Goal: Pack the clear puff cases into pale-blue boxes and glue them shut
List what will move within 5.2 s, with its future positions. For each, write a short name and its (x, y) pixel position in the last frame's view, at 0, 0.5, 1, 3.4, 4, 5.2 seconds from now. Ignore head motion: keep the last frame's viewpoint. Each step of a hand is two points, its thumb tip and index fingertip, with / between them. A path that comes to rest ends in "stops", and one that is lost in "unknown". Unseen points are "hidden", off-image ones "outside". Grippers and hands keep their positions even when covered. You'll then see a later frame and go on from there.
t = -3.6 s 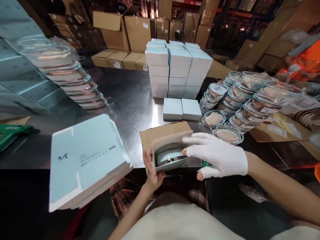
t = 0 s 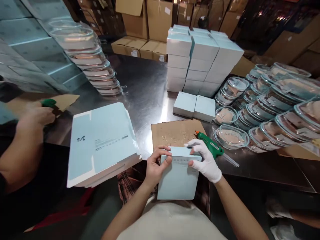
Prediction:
pale-blue box: (178, 173) (184, 133) (168, 102) (160, 107) (156, 106) (156, 106)
clear puff case with white Sbeauty label: (236, 86) (236, 86) (236, 86) hidden (239, 78) (240, 131)
left hand: (168, 156)/(167, 157) (141, 146)/(148, 137) (157, 126)/(162, 116) (182, 114)/(182, 105) (180, 115)/(180, 106) (232, 109)/(227, 101)
right hand: (192, 164)/(192, 153) (185, 147)/(182, 137) (167, 109)/(170, 105) unknown

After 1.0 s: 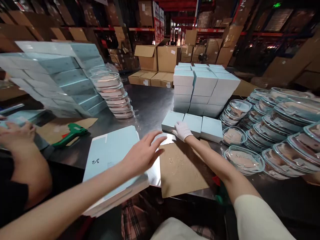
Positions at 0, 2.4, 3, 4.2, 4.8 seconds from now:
pale-blue box: (173, 121) (165, 126) (161, 125) stops
clear puff case with white Sbeauty label: (240, 108) hidden (238, 101) (249, 152) (252, 158)
clear puff case: hidden hidden (229, 117) (233, 121) (237, 129)
left hand: (164, 150)/(169, 139) (187, 135)/(186, 125) (186, 135)/(185, 126) (237, 129)/(231, 120) (237, 134)/(233, 123)

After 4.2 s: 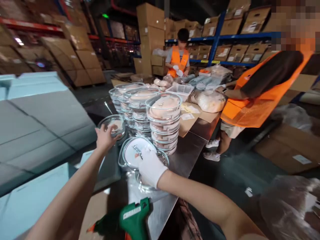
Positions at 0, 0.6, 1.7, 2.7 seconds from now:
pale-blue box: (33, 203) (33, 203) (24, 198) (38, 202)
clear puff case with white Sbeauty label: (138, 154) (145, 157) (139, 154) (139, 154)
clear puff case: (111, 127) (118, 134) (104, 129) (112, 132)
pale-blue box: hidden hidden (38, 192) (55, 183)
pale-blue box: hidden hidden (80, 169) (87, 161)
left hand: (124, 131)/(115, 125) (123, 139)/(115, 129) (19, 224)/(28, 200) (50, 208)/(55, 188)
right hand: (138, 169)/(136, 157) (149, 172)/(143, 157) (93, 179)/(83, 167) (106, 136)/(113, 130)

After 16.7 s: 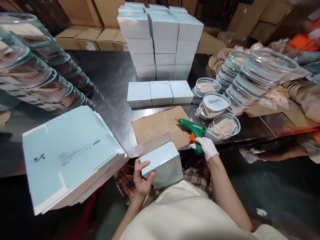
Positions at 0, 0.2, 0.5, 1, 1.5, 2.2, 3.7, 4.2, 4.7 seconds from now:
green hot glue gun: (194, 130) (196, 130) (203, 140) (186, 158) (200, 142) (196, 125) stops
clear puff case: (224, 126) (224, 126) (224, 126) (224, 126) (224, 126) (224, 126) (231, 131) (282, 131) hidden
pale-blue box: (161, 163) (164, 162) (173, 159) (173, 160) (170, 160) (175, 163) hidden hidden (175, 141)
left hand: (152, 171)/(148, 164) (157, 165)/(153, 158) (168, 155)/(165, 149) (171, 156)/(166, 149) (163, 159)/(159, 152) (167, 165)/(163, 158) unknown
right hand: (191, 137)/(195, 141) (191, 140)/(196, 139) (193, 156)/(190, 153) (183, 162)/(185, 161) (193, 152)/(196, 151) (179, 142)/(178, 138) (238, 131)/(236, 132) (284, 133)/(274, 131) unknown

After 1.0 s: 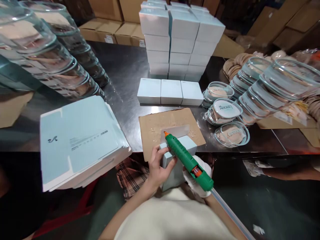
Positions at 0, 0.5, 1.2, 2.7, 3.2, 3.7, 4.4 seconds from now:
green hot glue gun: (189, 162) (205, 148) (204, 130) stops
clear puff case: (232, 135) (232, 135) (232, 135) (238, 140) (298, 149) hidden hidden
pale-blue box: (176, 162) (172, 161) (177, 165) hidden hidden (180, 142) (169, 141)
left hand: (174, 158)/(170, 150) (166, 159)/(162, 151) (169, 166)/(166, 158) unknown
right hand: (185, 165)/(187, 164) (196, 157)/(200, 156) (184, 145)/(183, 140) (246, 142)/(244, 142) (301, 152)/(289, 148) unknown

